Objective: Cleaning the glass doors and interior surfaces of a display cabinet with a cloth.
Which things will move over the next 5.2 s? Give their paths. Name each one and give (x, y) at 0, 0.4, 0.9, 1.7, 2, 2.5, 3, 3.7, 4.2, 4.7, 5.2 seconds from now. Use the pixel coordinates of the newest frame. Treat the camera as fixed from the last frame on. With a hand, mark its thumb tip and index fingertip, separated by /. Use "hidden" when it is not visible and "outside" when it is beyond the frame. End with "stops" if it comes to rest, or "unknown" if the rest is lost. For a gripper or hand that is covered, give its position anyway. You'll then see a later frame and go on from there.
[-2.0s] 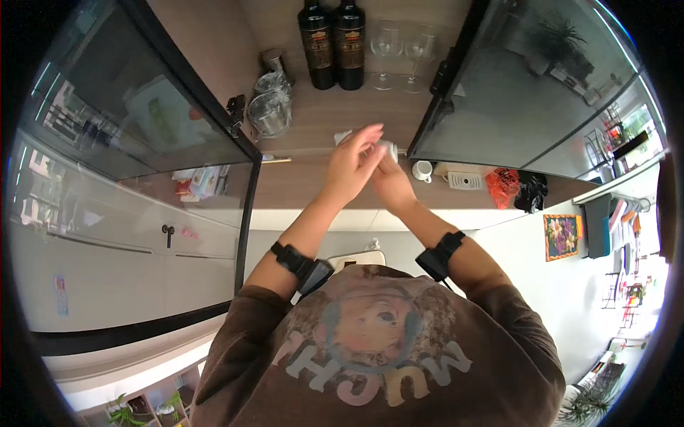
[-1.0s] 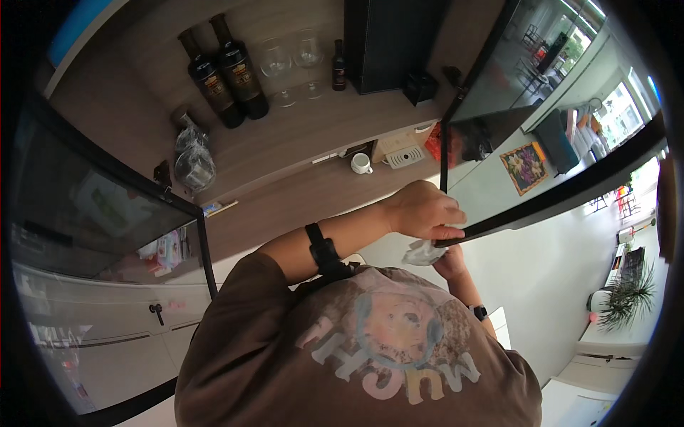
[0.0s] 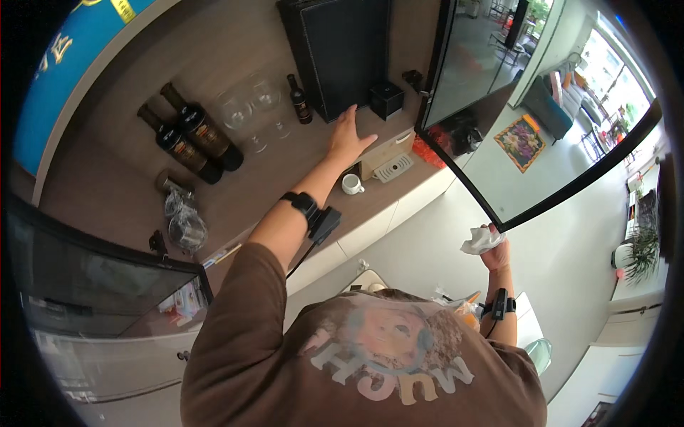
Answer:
black-framed glass cabinet door: (529, 112) (509, 106) stops
white cleaning cloth: (481, 241) (448, 251) (380, 122) (347, 142) (322, 163) (336, 159) (335, 162) (336, 172) (315, 210) stops
small black box: (386, 99) (388, 97) (316, 141) (296, 149) (283, 140) (265, 158) (252, 173) (239, 187) (263, 174) (278, 186) (289, 192)
left hand: (374, 135)/(357, 106) (394, 105)/(371, 88) (323, 151)/(300, 132) (303, 157)/(288, 142) (277, 136)/(273, 127) (258, 150)/(257, 131) (244, 164)/(248, 141) (221, 173)/(244, 152) (243, 166)/(262, 156) (275, 167)/(267, 154) (279, 172)/(269, 145)
right hand: (497, 227)/(493, 232) (462, 241)/(451, 237) (378, 137)/(386, 114) (334, 161)/(343, 132) (302, 194)/(310, 155) (302, 199)/(303, 160) (302, 199)/(302, 158) (295, 174)/(301, 154) (298, 138)/(282, 149) (310, 149)/(285, 144) (324, 161)/(306, 144)

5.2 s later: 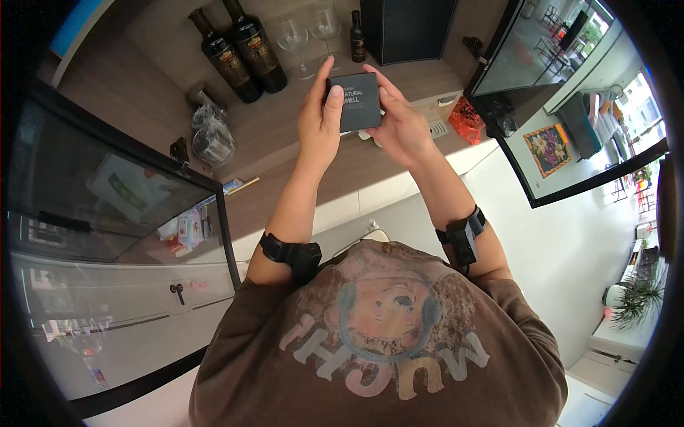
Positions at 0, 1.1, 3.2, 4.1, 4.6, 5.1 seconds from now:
small black box: (355, 101) (350, 103) (346, 112) (344, 114) stops
left hand: (340, 87)/(331, 62) (311, 81)/(340, 70) unknown
right hand: (384, 90)/(367, 71) (374, 104)/(365, 68) (373, 108)/(361, 75) (370, 110)/(359, 76) (373, 103)/(357, 77) (370, 104)/(355, 77)

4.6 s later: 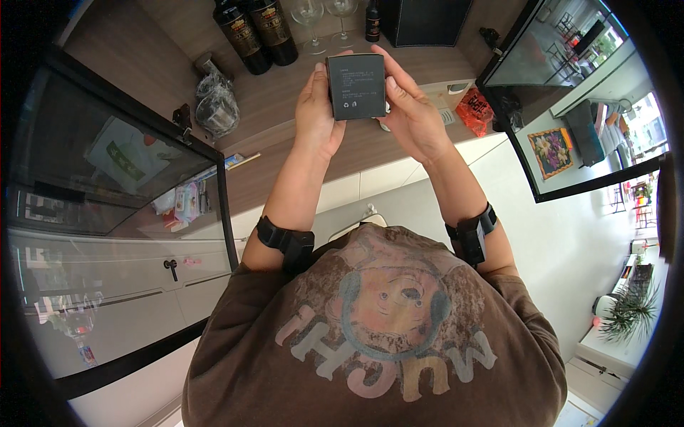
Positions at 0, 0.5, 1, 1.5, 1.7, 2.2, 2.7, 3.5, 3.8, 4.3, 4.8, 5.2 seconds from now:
white cleaning cloth: (376, 111) (376, 111) (376, 111) (376, 111) (376, 111) (376, 111) (376, 111) (376, 111) (376, 111) (376, 111) (376, 111) (356, 69)
small black box: (357, 86) (355, 86) (353, 86) (353, 85) (354, 84) (353, 82) (355, 79) (371, 78) (451, 65) (452, 59) (458, 51) (458, 51)

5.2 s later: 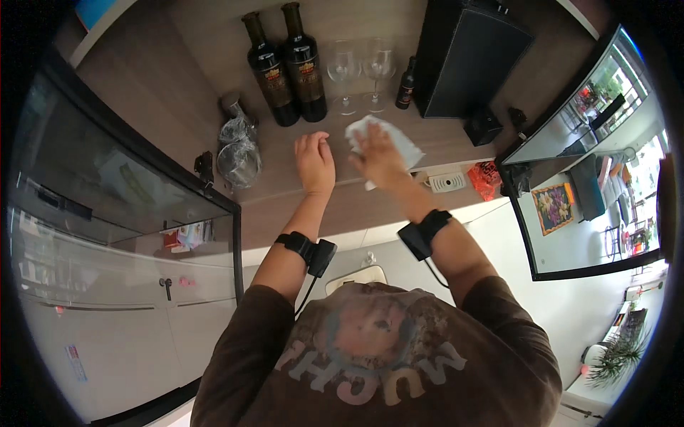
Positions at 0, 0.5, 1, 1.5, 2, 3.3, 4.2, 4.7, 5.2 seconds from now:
white cleaning cloth: (385, 145) (458, 146) (468, 138) (464, 139) (412, 113) (350, 138) (354, 136) (358, 138) (387, 139)
miniature dark bottle: (406, 85) (406, 85) (401, 82) (361, 109) (332, 122) (372, 111) (452, 117) (457, 113) (457, 113)
left hand: (323, 142)/(325, 138) (329, 141)/(327, 134) (409, 100)/(395, 85) (368, 116)/(364, 111) (297, 124)/(338, 113) (369, 118)/(379, 114) (449, 133)/(448, 112) (434, 126)/(427, 111) (382, 92)/(368, 83)
right hand: (355, 157)/(359, 132) (421, 150)/(429, 132) (429, 146)/(443, 128) (423, 148)/(436, 129) (388, 119)/(396, 102) (333, 174)/(330, 149) (328, 174)/(322, 148) (333, 175)/(324, 152) (344, 177)/(336, 154)

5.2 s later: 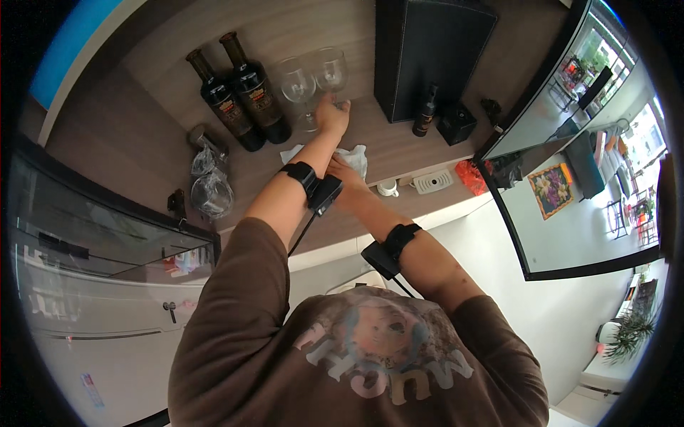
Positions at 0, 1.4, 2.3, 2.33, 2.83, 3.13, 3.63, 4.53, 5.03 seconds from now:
white cleaning cloth: (337, 160) (363, 149) (366, 155) (367, 155) (364, 153) (361, 150) (379, 145) (339, 159) (342, 163)
clear wine glass: (332, 79) (331, 88) (356, 75) stops
clear wine glass: (299, 91) (299, 91) (299, 91) (299, 91) (299, 91) (299, 93) (305, 115) (289, 104) (320, 89)
left hand: (348, 101)/(333, 94) (338, 113)/(338, 111) (359, 94)/(358, 93) (361, 95)/(359, 93) (339, 110)/(327, 103) (318, 111)/(301, 107) (307, 130)/(310, 128) (304, 120)/(307, 117) (326, 103)/(327, 105)
right hand: (316, 195)/(306, 173) (344, 168)/(336, 147) (345, 179)/(332, 157) (346, 179)/(333, 157) (347, 175)/(336, 155) (345, 168)/(339, 147) (355, 147)/(370, 126) (319, 180)/(307, 165) (324, 187)/(311, 170)

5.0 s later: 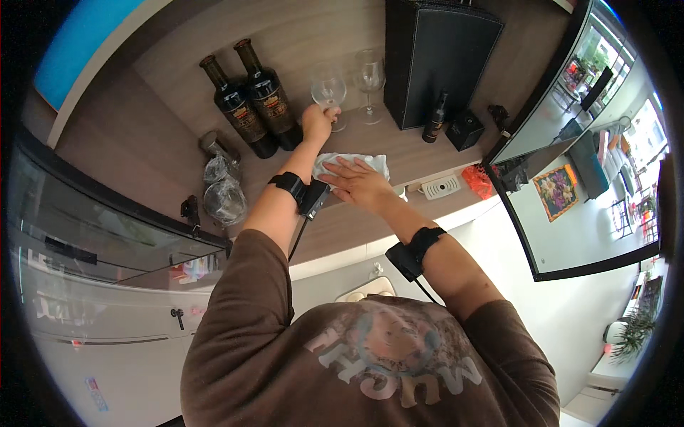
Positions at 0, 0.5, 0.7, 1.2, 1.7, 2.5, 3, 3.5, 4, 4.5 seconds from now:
white cleaning cloth: (353, 169) (355, 167) (352, 169) (349, 168) (349, 167) (336, 143) (312, 143) (338, 178) (372, 147) (370, 147)
large dark wine bottle: (273, 102) (273, 102) (273, 102) (273, 102) (275, 94) (236, 164) (240, 164) (248, 150) (283, 102) (287, 88)
left hand: (335, 109)/(336, 111) (342, 106)/(343, 110) (337, 111)/(331, 108) (288, 121)/(259, 113) (302, 115)/(265, 112) (273, 183)/(238, 174) (275, 183)/(237, 173) (281, 170)/(250, 159) (311, 122)/(281, 111) (312, 108)/(279, 103)
right hand: (335, 192)/(323, 176) (338, 190)/(327, 174) (336, 191)/(324, 176) (338, 188)/(324, 173) (338, 189)/(324, 172) (312, 160)/(314, 137) (294, 161)/(285, 146) (344, 198)/(325, 190) (364, 167)/(355, 147) (363, 165)/(354, 147)

